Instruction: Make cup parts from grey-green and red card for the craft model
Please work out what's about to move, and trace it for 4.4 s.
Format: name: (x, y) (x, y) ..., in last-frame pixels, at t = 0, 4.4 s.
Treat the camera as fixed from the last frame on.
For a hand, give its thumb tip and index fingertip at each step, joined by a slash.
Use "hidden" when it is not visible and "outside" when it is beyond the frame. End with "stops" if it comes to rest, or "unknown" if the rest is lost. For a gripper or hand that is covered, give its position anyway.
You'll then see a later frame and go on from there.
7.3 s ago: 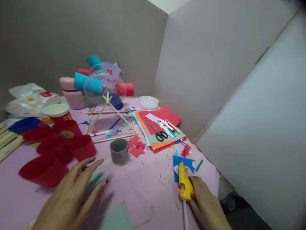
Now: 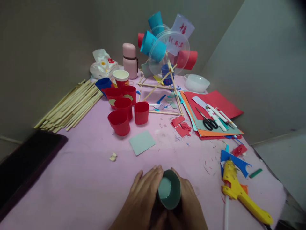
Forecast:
left hand: (162, 205)/(164, 173) (163, 197)/(160, 171)
right hand: (165, 205)/(170, 173) (159, 187)/(159, 168)

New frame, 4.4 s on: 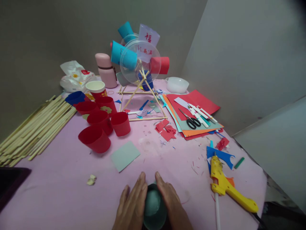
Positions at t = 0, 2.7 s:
left hand: (153, 216)/(145, 187) (139, 220)/(124, 182)
right hand: (150, 203)/(148, 182) (172, 200)/(173, 177)

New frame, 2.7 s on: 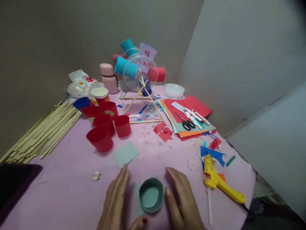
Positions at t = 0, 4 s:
grey-green card tube with red character: (151, 195) (162, 143)
grey-green card square: (147, 201) (156, 159)
left hand: (139, 208)/(127, 175) (119, 155)/(133, 151)
right hand: (169, 192)/(169, 171) (168, 143)/(170, 151)

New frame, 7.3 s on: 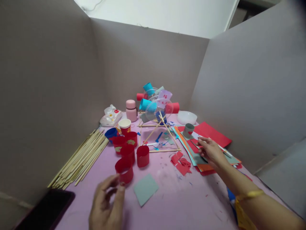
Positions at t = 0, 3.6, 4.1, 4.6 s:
red card sheet: (211, 135) (207, 118) (235, 100) (291, 226)
right hand: (197, 139)/(197, 139) (226, 120)/(227, 121) (270, 109)/(263, 115) outside

